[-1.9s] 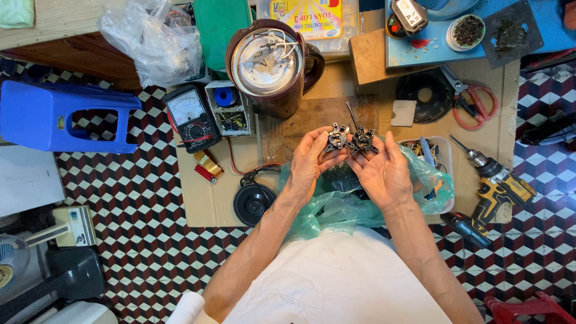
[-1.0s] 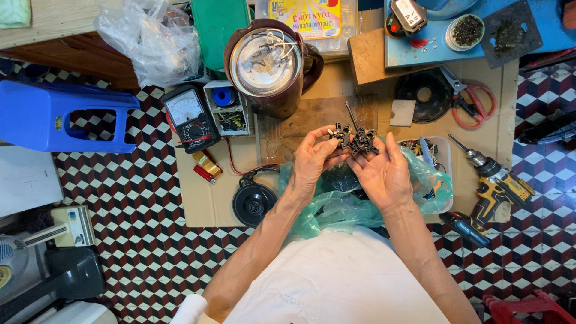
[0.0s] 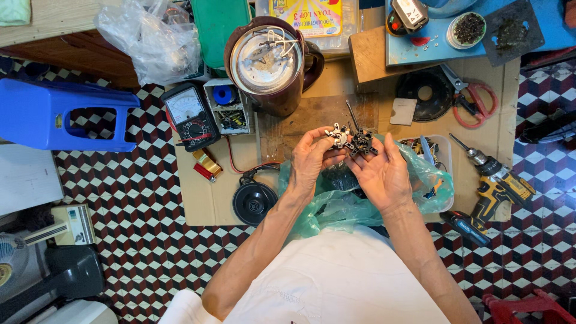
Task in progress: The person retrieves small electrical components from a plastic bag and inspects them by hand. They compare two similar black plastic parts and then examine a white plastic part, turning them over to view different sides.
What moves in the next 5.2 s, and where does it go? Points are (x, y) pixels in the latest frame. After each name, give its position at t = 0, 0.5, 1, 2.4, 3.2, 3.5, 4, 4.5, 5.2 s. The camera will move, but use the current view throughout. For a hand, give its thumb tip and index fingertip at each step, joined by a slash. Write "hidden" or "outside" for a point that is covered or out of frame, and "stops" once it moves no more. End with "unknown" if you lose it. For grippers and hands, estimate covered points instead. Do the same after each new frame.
black kettle connector with shiny metal plate: (339, 137) (340, 136) (344, 126) (347, 46) (346, 48) (342, 52) (343, 54) stops
dark black kettle connector: (361, 142) (361, 141) (367, 133) (371, 49) (372, 51) (369, 54) stops
left hand: (331, 139)/(331, 130) (331, 139)/(333, 129) (335, 130)/(338, 119) (327, 44)/(341, 36) (321, 44)/(338, 41) (319, 46)/(337, 44) (319, 48)/(337, 46) stops
right hand: (391, 134)/(362, 135) (392, 133)/(364, 133) (402, 124)/(370, 121) (405, 35)/(373, 38) (404, 37)/(370, 41) (403, 37)/(370, 43) (401, 40)/(370, 43) (401, 41)/(369, 43) (403, 45)/(371, 47)

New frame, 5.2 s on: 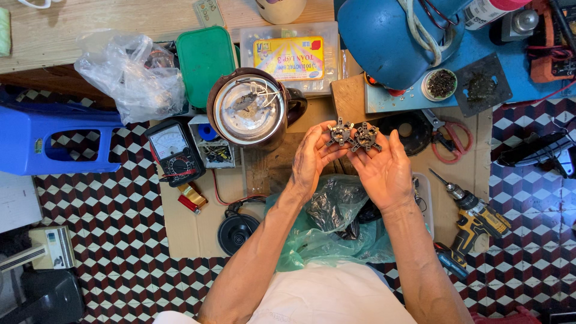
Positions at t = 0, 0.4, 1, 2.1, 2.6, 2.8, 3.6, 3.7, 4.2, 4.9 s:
left hand: (316, 128)/(333, 123) (318, 127)/(335, 123) (316, 129)/(334, 125) (315, 127)/(333, 122) (315, 127)/(335, 123) (317, 127)/(335, 123) (326, 129)/(334, 127) stops

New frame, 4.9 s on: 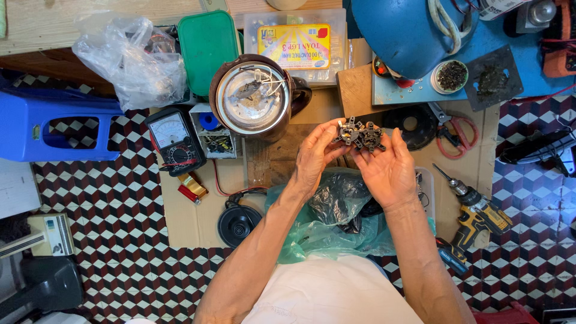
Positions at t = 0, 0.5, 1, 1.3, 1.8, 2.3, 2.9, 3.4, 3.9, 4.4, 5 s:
left hand: (331, 129)/(344, 122) (339, 134)/(345, 123) (340, 135)/(347, 124) (340, 136)/(347, 125) (342, 137)/(347, 126) (340, 138)/(347, 128) (339, 138)/(347, 128) (338, 138)/(346, 129) stops
right hand: (400, 129)/(372, 126) (396, 130)/(373, 127) (397, 132)/(373, 128) (398, 133)/(374, 129) (398, 135)/(378, 131) (398, 136)/(381, 136) (400, 136)/(375, 132) (400, 137)/(373, 132) stops

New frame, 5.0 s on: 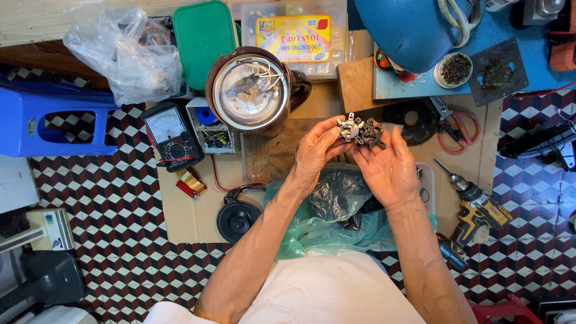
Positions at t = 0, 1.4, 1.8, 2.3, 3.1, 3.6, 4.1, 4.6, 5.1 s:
right hand: (400, 128)/(372, 123) (398, 128)/(372, 125) (398, 128)/(370, 125) (398, 129)/(369, 124) (395, 130)/(370, 126) (387, 133)/(368, 129) (384, 136)/(368, 130) (394, 133)/(371, 130) (393, 134)/(370, 130)

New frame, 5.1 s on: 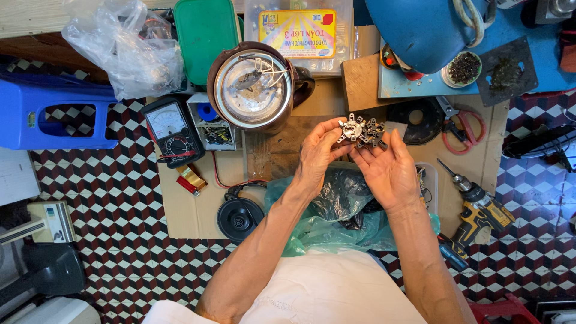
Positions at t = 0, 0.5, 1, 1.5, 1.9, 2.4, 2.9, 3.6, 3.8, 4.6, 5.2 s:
black kettle connector with shiny metal plate: (352, 130) (350, 131) (302, 150) (303, 151) (319, 148) stops
dark black kettle connector: (373, 132) (372, 133) (333, 148) (395, 185) stops
green plastic bag: (345, 221) (345, 221) (345, 221) (345, 221) (345, 221) (386, 255) (390, 262) (367, 234) (365, 237) (364, 231) (365, 219)
black plastic bag: (347, 194) (347, 194) (347, 194) (347, 194) (347, 194) (347, 194) (347, 194) (390, 238) (387, 246) stops
left hand: (338, 128)/(346, 122) (335, 128)/(344, 122) (293, 149)/(296, 142) (294, 148)/(297, 144) (312, 183)/(304, 173) (311, 232)/(299, 232) (321, 284)/(319, 268) (293, 234)/(289, 234) (291, 231)/(287, 231) (304, 227)/(313, 219) (333, 236)/(332, 233)
right hand: (399, 131)/(376, 127) (397, 131)/(378, 128) (339, 145)/(341, 141) (348, 141)/(352, 128) (389, 217)/(383, 218) (362, 254)/(358, 236) (329, 250)/(329, 240) (353, 238)/(348, 213) (365, 237)/(354, 215) (348, 272)/(340, 267) (352, 271)/(350, 270)

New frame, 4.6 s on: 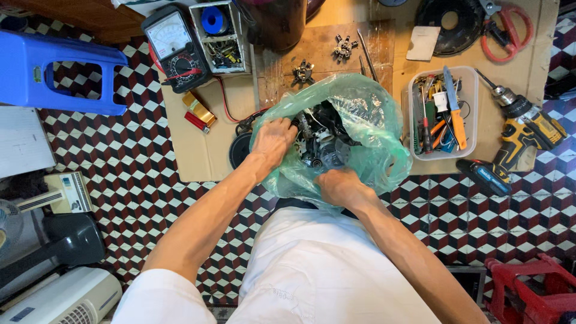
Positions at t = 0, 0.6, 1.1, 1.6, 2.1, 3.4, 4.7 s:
green plastic bag: (340, 142) (345, 138) (344, 139) (343, 138) (334, 141) (366, 114) (369, 125)
black plastic bag: (335, 121) (335, 121) (335, 121) (335, 121) (335, 121) (335, 121) (389, 104)
white plastic kettle connector: hidden hidden hidden hidden hidden (380, 105) (338, 126)
left hand: (282, 144)/(290, 134) (317, 162)/(316, 161) (321, 168)/(311, 152) (317, 160)/(303, 153) (309, 153)/(302, 142) (345, 110)/(341, 97) (335, 129)/(328, 126)
right hand: (328, 186)/(322, 186) (332, 187)/(333, 190) (333, 186)/(335, 190) (331, 186)/(334, 188) (331, 156)/(330, 151) (391, 101)/(387, 84) (369, 127)/(366, 111)

